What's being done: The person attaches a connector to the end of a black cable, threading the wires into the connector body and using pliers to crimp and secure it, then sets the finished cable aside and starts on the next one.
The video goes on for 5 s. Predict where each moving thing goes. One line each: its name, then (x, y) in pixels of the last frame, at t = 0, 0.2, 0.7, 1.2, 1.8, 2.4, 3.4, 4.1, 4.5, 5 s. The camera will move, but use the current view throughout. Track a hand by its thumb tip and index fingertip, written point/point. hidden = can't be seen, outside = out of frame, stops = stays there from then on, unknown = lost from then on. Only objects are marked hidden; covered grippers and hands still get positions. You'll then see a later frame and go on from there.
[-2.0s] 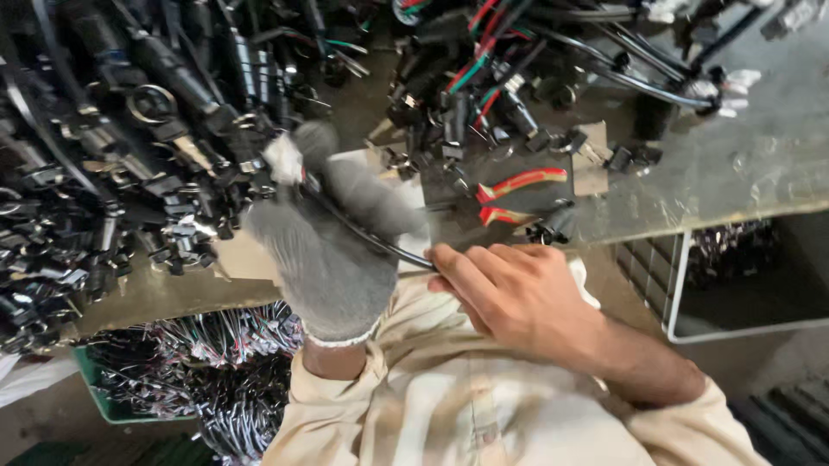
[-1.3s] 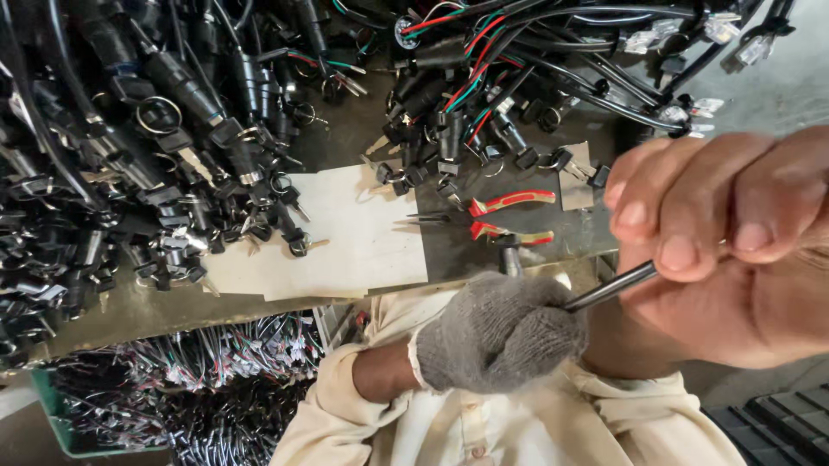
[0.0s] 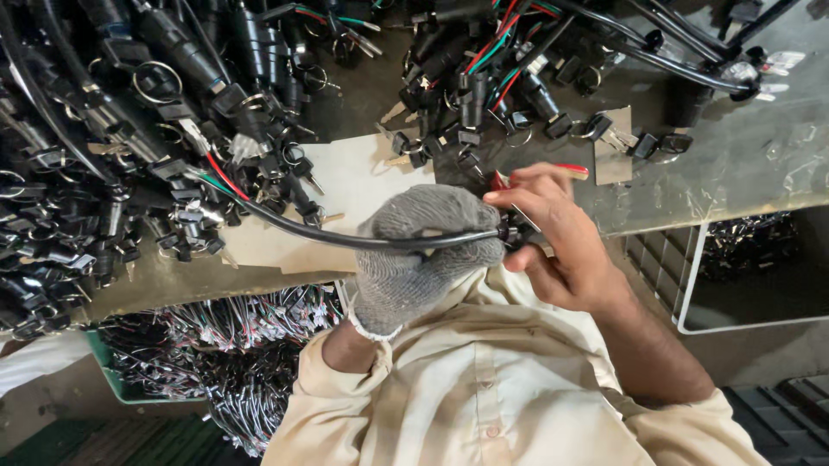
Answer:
black cable with key switch: (414, 243) (417, 249) (413, 235) (409, 189) (423, 199) (415, 203) (387, 231) (413, 218) (435, 174) (426, 197)
left hand: (492, 251)/(477, 217) (496, 248)/(485, 219) (493, 241)/(485, 212) (486, 216)/(459, 173) (495, 228)/(493, 187) (481, 240)/(490, 199) (475, 237)/(458, 207) (475, 244)/(467, 209) (490, 253)/(486, 209) (482, 257)/(494, 220)
right hand: (503, 252)/(499, 193) (502, 255)/(497, 192) (513, 238)/(493, 195) (495, 234)/(500, 180) (505, 225)/(491, 224) (488, 227)/(470, 222) (498, 245)/(482, 195) (497, 246)/(483, 207) (495, 241)/(488, 247) (489, 255)/(466, 246)

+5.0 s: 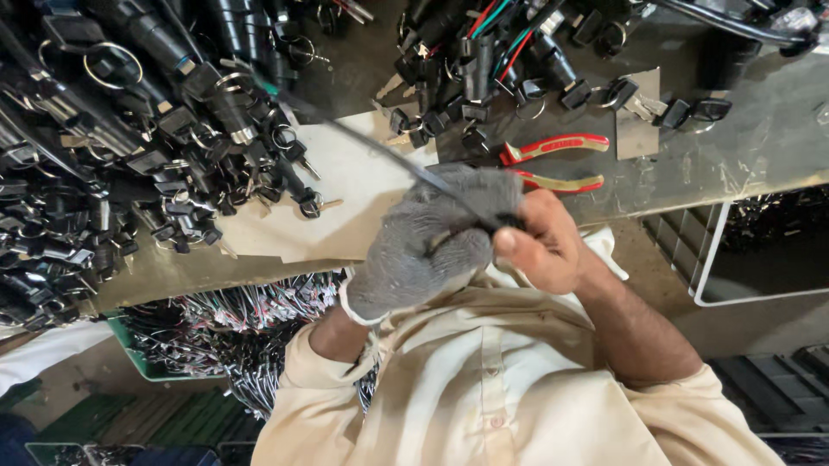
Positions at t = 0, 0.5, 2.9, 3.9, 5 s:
black cable with key switch: (427, 177) (413, 251) hidden hidden hidden
black cable with key switch: hidden hidden hidden (623, 155) (646, 361)
left hand: (490, 242)/(503, 201) (483, 304)/(509, 255) (493, 222)/(496, 172) (485, 209)/(511, 196) (609, 371)/(623, 338)
right hand: (497, 238)/(473, 228) (497, 291)/(466, 280) outside (695, 150)/(585, 154) unknown

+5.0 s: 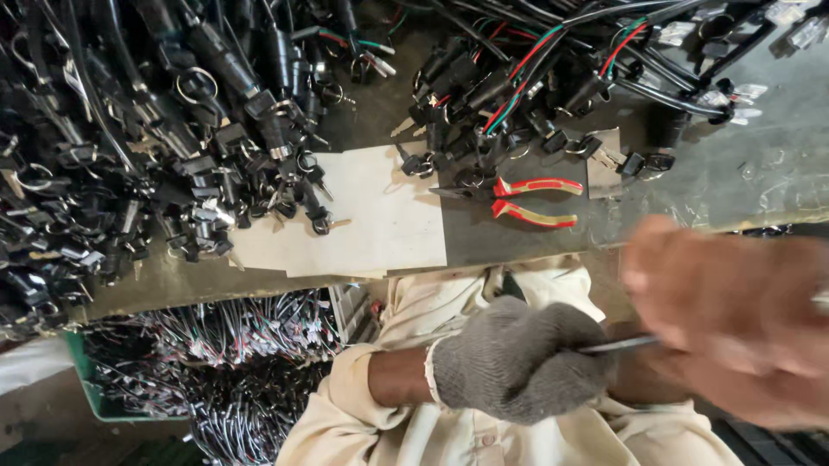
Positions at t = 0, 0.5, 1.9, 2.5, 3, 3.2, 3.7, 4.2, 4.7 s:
black cable with key switch: (611, 346) (507, 194) (412, 225) (400, 338) (443, 153) (444, 167) (529, 205) stops
red and yellow needle-nose pliers: (510, 199) (510, 199) (510, 199) (510, 199) (510, 199) (509, 199) (524, 232) (522, 238) (513, 245)
left hand: (585, 377)/(597, 350) (477, 259)/(501, 261) (503, 264)/(486, 206) (470, 325)/(482, 289) (464, 236)/(466, 201) (445, 238)/(447, 208) (474, 272)/(480, 225) (459, 286)/(450, 217) (464, 286)/(457, 225)
right hand: outside/(770, 307) (601, 213)/(586, 158) (508, 258)/(499, 254) (483, 318)/(435, 282) (483, 262)/(519, 209) (493, 235)/(528, 182) (506, 238)/(518, 217) (481, 243)/(513, 219) (477, 242)/(509, 231)

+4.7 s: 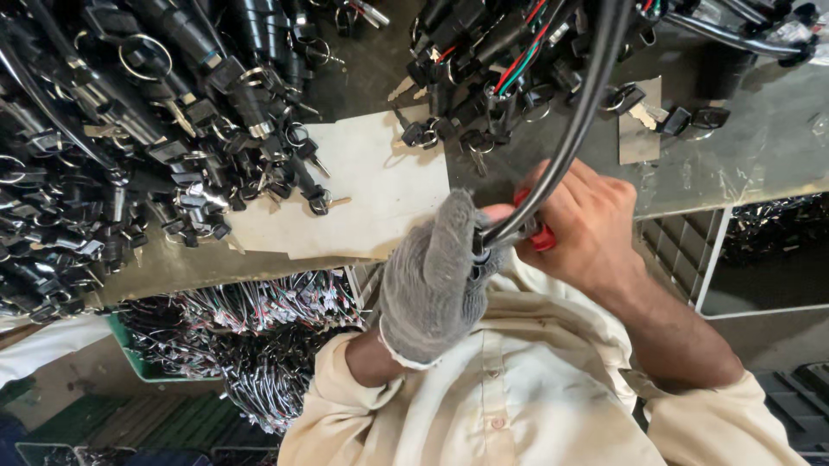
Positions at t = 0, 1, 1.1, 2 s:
black cable with key switch: (551, 179) (570, 199) (566, 200) hidden
red and yellow needle-nose pliers: (531, 223) (542, 235) (539, 235) (557, 160)
left hand: (476, 265)/(466, 200) (504, 299)/(510, 214) (502, 289)/(507, 206) (524, 183)/(487, 88)

